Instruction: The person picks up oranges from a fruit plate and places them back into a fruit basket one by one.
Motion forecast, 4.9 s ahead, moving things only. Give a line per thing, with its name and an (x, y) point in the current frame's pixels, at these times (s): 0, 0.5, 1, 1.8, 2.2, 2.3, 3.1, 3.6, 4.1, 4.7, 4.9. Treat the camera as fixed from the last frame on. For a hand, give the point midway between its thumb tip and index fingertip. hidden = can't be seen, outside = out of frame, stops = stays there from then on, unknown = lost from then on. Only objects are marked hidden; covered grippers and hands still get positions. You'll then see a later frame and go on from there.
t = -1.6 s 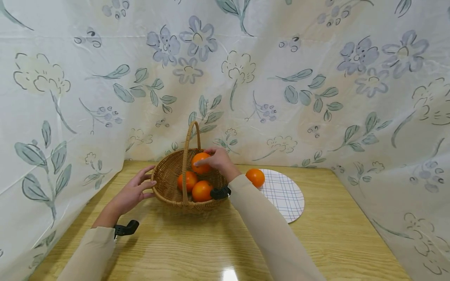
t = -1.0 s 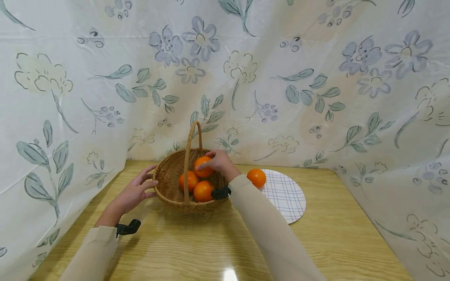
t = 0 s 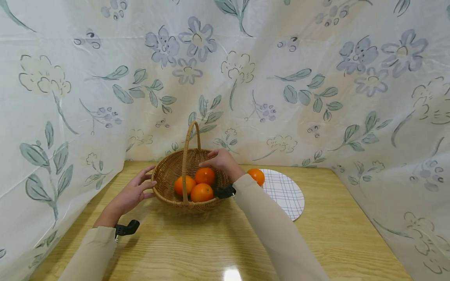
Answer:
right hand: (205, 161) (210, 157) (224, 155) (247, 160) (256, 165) (257, 166) (254, 172) stops

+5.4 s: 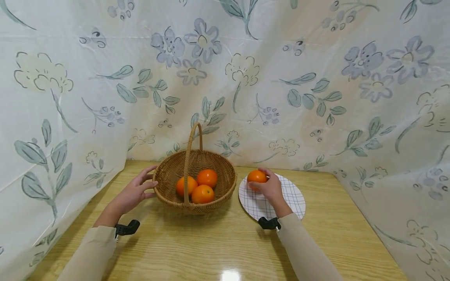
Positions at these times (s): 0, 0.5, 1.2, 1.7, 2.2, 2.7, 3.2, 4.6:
orange: (257, 180) (256, 182) (255, 179) (249, 173) (238, 168) (228, 164) (217, 161) (196, 161)
right hand: (256, 176) (255, 177) (254, 175) (249, 168) (239, 162) (229, 159) (218, 155) (193, 156)

